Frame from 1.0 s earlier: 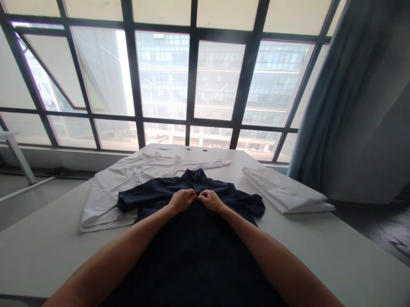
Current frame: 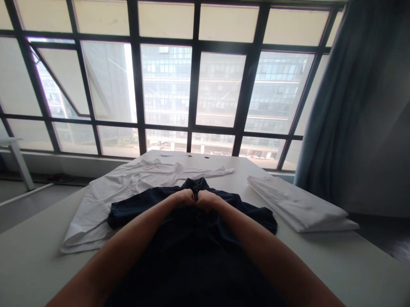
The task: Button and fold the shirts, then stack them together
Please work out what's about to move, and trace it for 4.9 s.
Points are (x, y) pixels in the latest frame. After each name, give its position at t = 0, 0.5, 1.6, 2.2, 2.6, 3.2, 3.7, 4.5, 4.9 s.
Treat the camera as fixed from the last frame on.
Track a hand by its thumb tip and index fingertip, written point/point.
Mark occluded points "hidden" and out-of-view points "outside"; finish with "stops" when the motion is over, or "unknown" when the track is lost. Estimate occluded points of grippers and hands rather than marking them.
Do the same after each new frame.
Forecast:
navy short-sleeved shirt: (194, 243) (196, 243) (195, 251) (197, 252) (197, 251) (198, 250) (197, 248) (196, 230) (196, 236)
left hand: (196, 205)/(193, 203) (201, 196)/(197, 200) (202, 194)/(197, 203) (198, 197)/(197, 201) (198, 198)/(199, 200) (199, 197)/(199, 200) (187, 199)/(185, 194) (190, 182)/(188, 183) (186, 186)/(183, 178)

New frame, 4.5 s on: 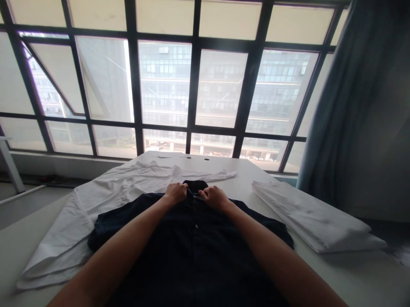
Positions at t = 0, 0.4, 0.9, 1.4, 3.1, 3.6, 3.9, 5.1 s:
navy short-sleeved shirt: (194, 247) (195, 256) (198, 268) (197, 271) (196, 273) (201, 271) (202, 269) (202, 272)
left hand: (187, 189)/(186, 190) (183, 193)/(180, 184) (182, 195)/(182, 193) (186, 207)/(183, 200) (182, 202)/(183, 201) (205, 197)/(206, 196) (204, 188)/(204, 191) (209, 213)/(208, 208)
right hand: (200, 193)/(202, 198) (205, 198)/(203, 196) (209, 193)/(209, 194) (214, 195)/(214, 195) (222, 203)/(217, 191) (212, 199)/(211, 191) (212, 200)/(213, 191) unknown

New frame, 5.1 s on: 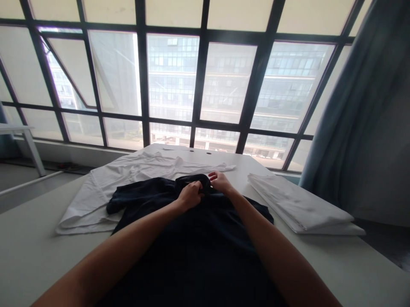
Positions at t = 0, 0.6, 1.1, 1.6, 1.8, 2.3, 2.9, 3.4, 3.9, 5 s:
navy short-sleeved shirt: (194, 239) (194, 240) (192, 241) (190, 241) (191, 241) (191, 241) (190, 241) (191, 242) (191, 242) (196, 202)
left hand: (203, 194)/(203, 190) (199, 181)/(197, 178) (188, 180)/(185, 179) (190, 180)/(187, 177) (190, 181)/(188, 175) (190, 177)/(190, 173) (192, 183)/(190, 179) (181, 181)/(188, 179) (184, 177)/(183, 177) (173, 149)/(172, 148)

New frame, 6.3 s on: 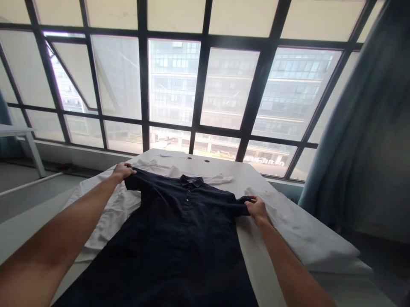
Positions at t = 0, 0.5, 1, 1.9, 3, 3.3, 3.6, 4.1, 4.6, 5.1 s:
navy short-sleeved shirt: (183, 235) (182, 244) (173, 229) (173, 230) (184, 225) (184, 228) (184, 227) (182, 230) (177, 265) (169, 290)
left hand: (135, 171)/(131, 167) (176, 197)/(182, 188) (166, 212)/(168, 211) (148, 207)/(154, 199) (172, 178)/(169, 178) (180, 190)/(179, 184) (180, 191)/(177, 184) (181, 206)/(182, 196) (140, 220)/(138, 206) (99, 280)/(106, 257)
right hand: (246, 202)/(247, 197) (215, 200)/(214, 191) (200, 208)/(199, 208) (175, 214)/(174, 207) (183, 206)/(183, 197) (200, 195)/(206, 187) (202, 193)/(210, 187) (191, 201)/(197, 195) (222, 234)/(233, 223) outside/(240, 293)

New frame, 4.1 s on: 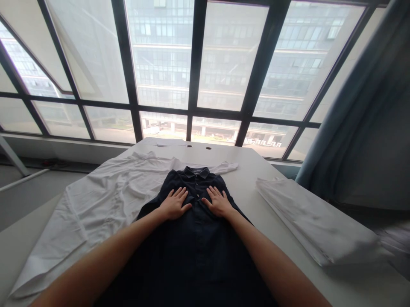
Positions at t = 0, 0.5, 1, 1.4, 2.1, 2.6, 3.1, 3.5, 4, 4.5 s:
navy short-sleeved shirt: (195, 230) (197, 272) outside outside outside outside outside outside outside outside
left hand: (191, 205)/(190, 193) (148, 229)/(143, 211) outside/(114, 283) outside outside outside outside outside outside unknown
right hand: (201, 198)/(206, 189) (242, 235)/(251, 220) outside/(277, 306) outside outside/(254, 290) outside outside outside outside unknown

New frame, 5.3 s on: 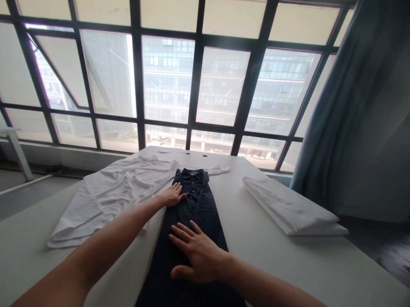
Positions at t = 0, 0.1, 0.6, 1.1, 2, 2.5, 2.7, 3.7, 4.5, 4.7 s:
navy short-sleeved shirt: (193, 227) (192, 223) (192, 217) (193, 214) (193, 225) (192, 237) (191, 238) (194, 205) (192, 214) (191, 215)
left hand: (186, 195)/(183, 187) (186, 190)/(182, 184) (188, 176)/(185, 172) (212, 187)/(211, 182) (185, 201)/(187, 195) (157, 239)/(173, 231) (153, 266)/(177, 245) (178, 180)/(181, 185) unknown
right hand: (169, 278)/(167, 234) (170, 278)/(167, 234) (175, 260)/(168, 235) (177, 254)/(169, 236) (180, 251)/(177, 227) (223, 227)/(212, 215) (220, 242)/(206, 224) (220, 183)/(216, 197) (214, 189)/(217, 187) (209, 202)/(212, 197)

